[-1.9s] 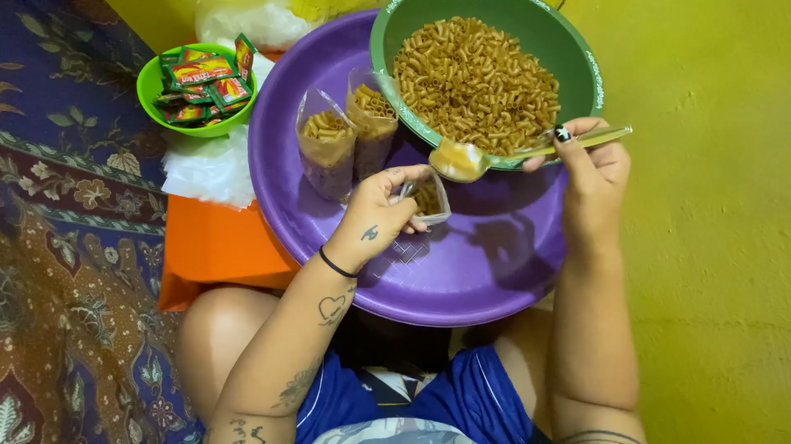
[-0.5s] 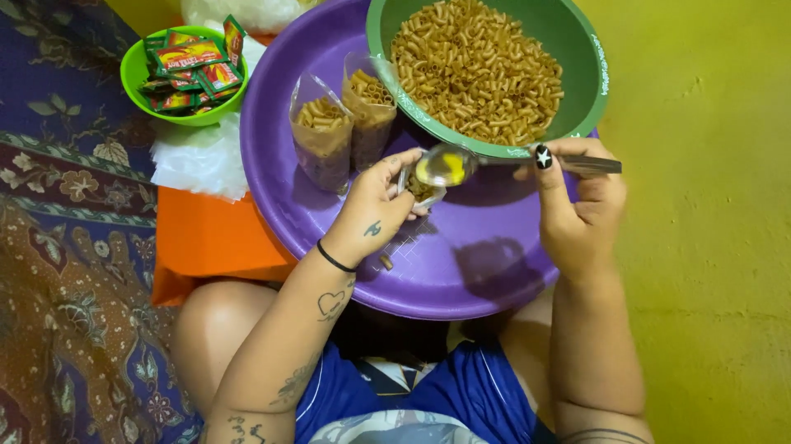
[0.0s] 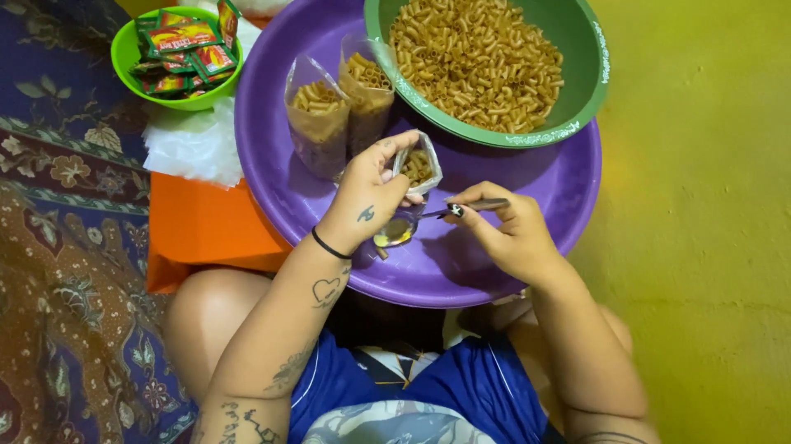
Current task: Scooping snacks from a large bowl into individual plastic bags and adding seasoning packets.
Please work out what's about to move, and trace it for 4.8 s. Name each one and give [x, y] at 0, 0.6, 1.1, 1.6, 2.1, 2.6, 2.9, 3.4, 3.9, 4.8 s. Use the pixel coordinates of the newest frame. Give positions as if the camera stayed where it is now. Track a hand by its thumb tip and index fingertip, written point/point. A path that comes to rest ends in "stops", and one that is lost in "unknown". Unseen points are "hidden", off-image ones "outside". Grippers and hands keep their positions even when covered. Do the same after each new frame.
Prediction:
metal spoon: [439, 215] [439, 229] [512, 183] [461, 187] [474, 190] [477, 192] [472, 194] [469, 197] [469, 196] [481, 186]
clear plastic snack bag: [417, 169] [418, 171] [417, 183] [422, 188] [426, 194] stops
left hand: [400, 183]/[417, 135] [399, 186]/[415, 139] [406, 197]/[428, 157] [403, 195]/[428, 163] [398, 192]/[425, 182] [395, 192]/[431, 179] [402, 193]/[429, 183] [399, 187]/[419, 176] [402, 192]/[428, 182] [403, 191]/[433, 184]
right hand: [457, 211]/[451, 205] [461, 214]/[456, 210] [548, 167]/[547, 161] [472, 194]/[471, 192] [487, 191]/[490, 205] [490, 189]/[490, 203] [483, 194]/[485, 207] [476, 194]/[479, 208] [477, 193]/[480, 208] [491, 183]/[491, 197]

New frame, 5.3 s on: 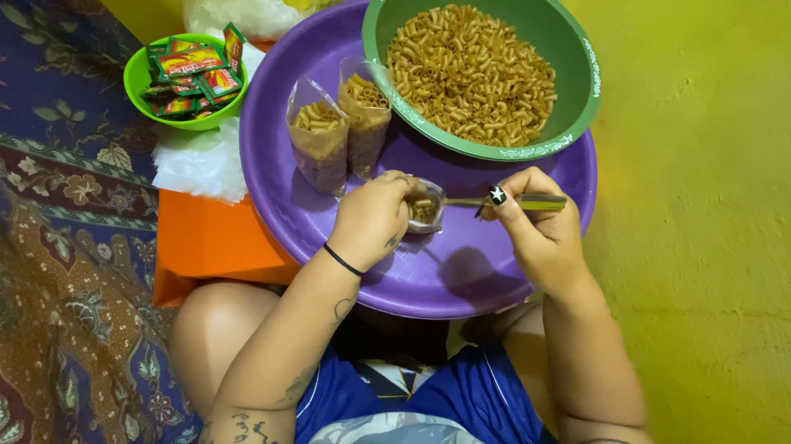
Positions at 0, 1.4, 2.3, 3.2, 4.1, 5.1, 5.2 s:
metal spoon: [482, 202] [485, 204] [470, 212] [476, 208] [526, 185] [511, 125] [508, 129]
left hand: [397, 201]/[420, 194] [398, 207]/[429, 192] [397, 209]/[426, 197] [397, 201]/[425, 190] [400, 207]/[429, 197] [396, 203]/[423, 163] [394, 203]/[423, 162]
right hand: [492, 196]/[490, 208] [494, 198]/[494, 212] [479, 208]/[480, 223] [485, 205]/[485, 219] [533, 171]/[527, 180] [539, 123]/[535, 119] [537, 121]/[530, 119]

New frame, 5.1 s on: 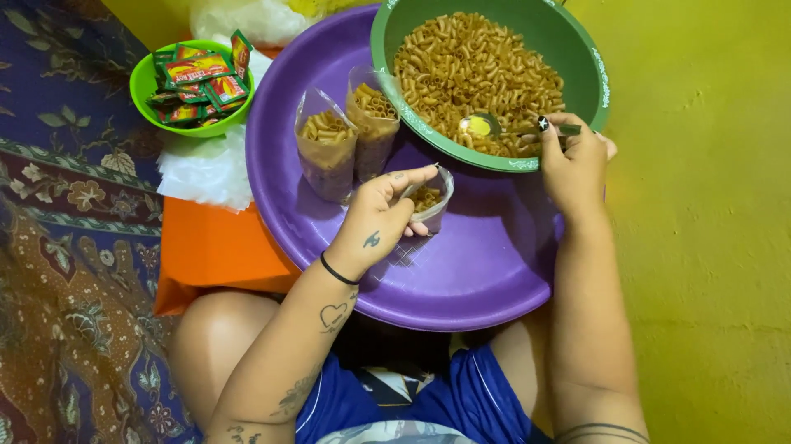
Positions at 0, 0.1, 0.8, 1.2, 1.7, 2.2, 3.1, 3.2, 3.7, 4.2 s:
metal spoon: [519, 130] [517, 133] [531, 132] [518, 166] [475, 190] [485, 206] [468, 218] [480, 215] [480, 214] [473, 216]
clear plastic snack bag: [429, 202] [428, 202] [429, 210] [427, 212] [428, 212] [424, 213] [425, 220] [429, 220] stops
left hand: [402, 209]/[430, 168] [400, 209]/[430, 167] [403, 216]/[434, 178] [405, 216]/[433, 177] [404, 216]/[431, 175] [394, 199]/[426, 184] [402, 211]/[435, 204] [404, 213]/[430, 203] [408, 219]/[444, 199] [405, 212]/[431, 202]
right hand: [548, 127]/[544, 123] [546, 126]/[539, 124] [575, 115]/[572, 115] [557, 144]/[558, 139] [496, 189]/[483, 175] [501, 206]/[500, 215] [485, 210]/[484, 225] [499, 207]/[496, 223] [498, 204]/[493, 220] [486, 210]/[486, 226]

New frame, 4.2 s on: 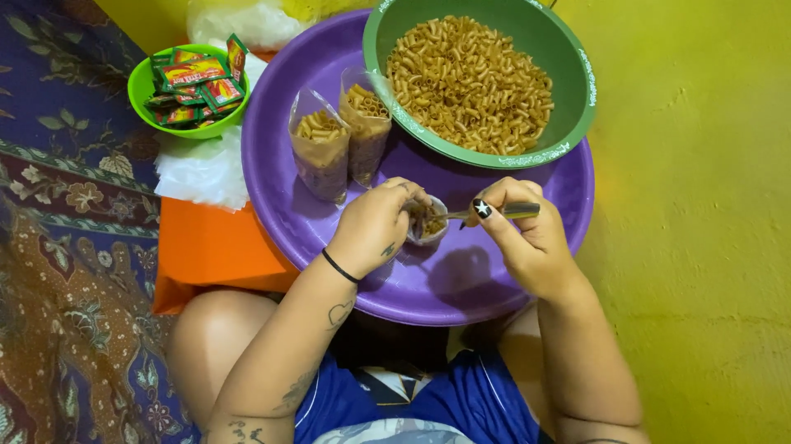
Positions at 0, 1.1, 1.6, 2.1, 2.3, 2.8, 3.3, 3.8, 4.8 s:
metal spoon: [465, 215] [459, 223] [460, 216] [470, 212] [460, 219] [461, 215] [547, 143] [526, 129] [516, 140]
clear plastic snack bag: [426, 222] [422, 220] [426, 219] [425, 222] [421, 220] [422, 219] [426, 205] [425, 204] [427, 213]
left hand: [400, 212]/[424, 202] [405, 217]/[438, 204] [399, 213]/[423, 200] [399, 215]/[420, 210] [399, 213]/[427, 202] [396, 210]/[423, 200] [401, 216]/[430, 182] [396, 214]/[427, 179] [402, 218]/[436, 187]
right hand: [478, 209]/[478, 224] [470, 216]/[473, 235] [472, 212]/[469, 229] [485, 209]/[481, 226] [472, 212]/[473, 232] [472, 213]/[472, 233] [599, 155]/[589, 149] [544, 129]/[536, 129] [555, 111]/[542, 127]

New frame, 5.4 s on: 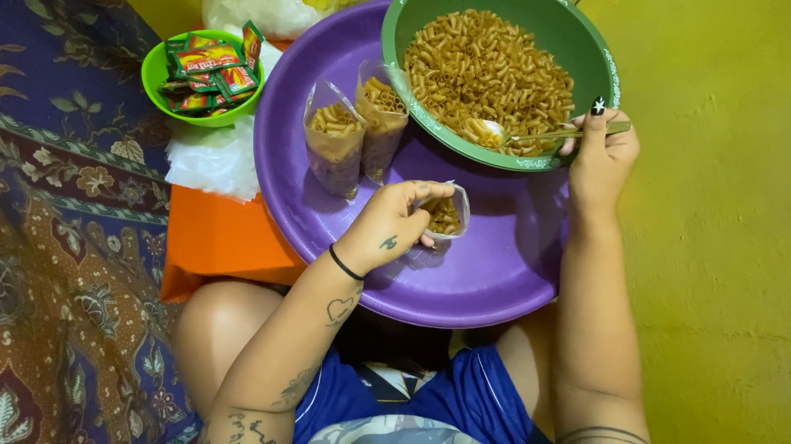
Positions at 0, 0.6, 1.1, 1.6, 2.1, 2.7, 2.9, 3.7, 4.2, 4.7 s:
metal spoon: [544, 136] [545, 165] [505, 201] [482, 203] [485, 205] [480, 200] [478, 203] [490, 211] stops
left hand: [418, 219]/[456, 192] [418, 221]/[448, 190] [420, 221]/[449, 187] [419, 216]/[446, 180] [417, 214]/[443, 181] [416, 211]/[444, 178] [415, 208]/[442, 182] [420, 216]/[457, 200] stops
right hand: [602, 103]/[586, 122] [601, 134]/[596, 140] [535, 174]/[526, 190] [496, 203]/[495, 199] [505, 211]/[503, 211] [495, 207]/[501, 210] [494, 210]/[494, 214] [507, 214]/[507, 226] [503, 216]/[503, 228] [502, 216]/[502, 228]

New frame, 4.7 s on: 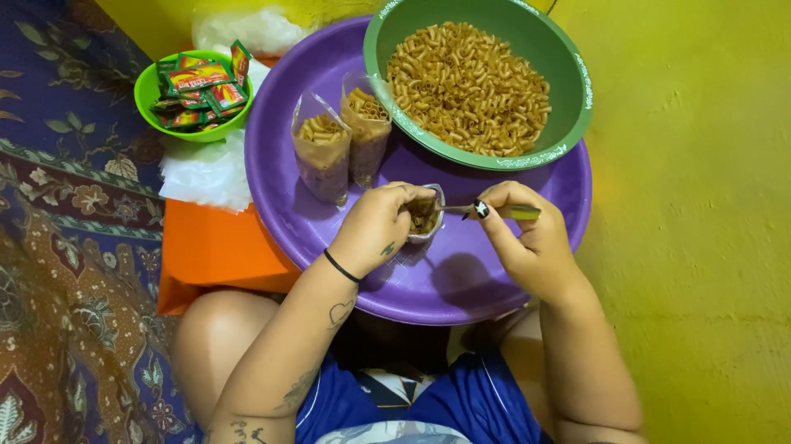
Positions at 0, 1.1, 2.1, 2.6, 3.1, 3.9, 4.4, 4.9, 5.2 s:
left hand: [400, 215]/[434, 198] [409, 212]/[431, 195] [403, 213]/[428, 200] [403, 215]/[429, 203] [398, 205]/[426, 192] [403, 215]/[435, 196] [395, 214]/[421, 193] [394, 213]/[422, 191] [402, 206]/[414, 194]
right hand: [479, 210]/[481, 221] [476, 208]/[473, 217] [476, 209]/[474, 220] [476, 210]/[472, 221] [468, 210]/[465, 220] [474, 210]/[470, 219] [487, 207]/[485, 218] [469, 210]/[466, 219] [470, 212]/[466, 222]

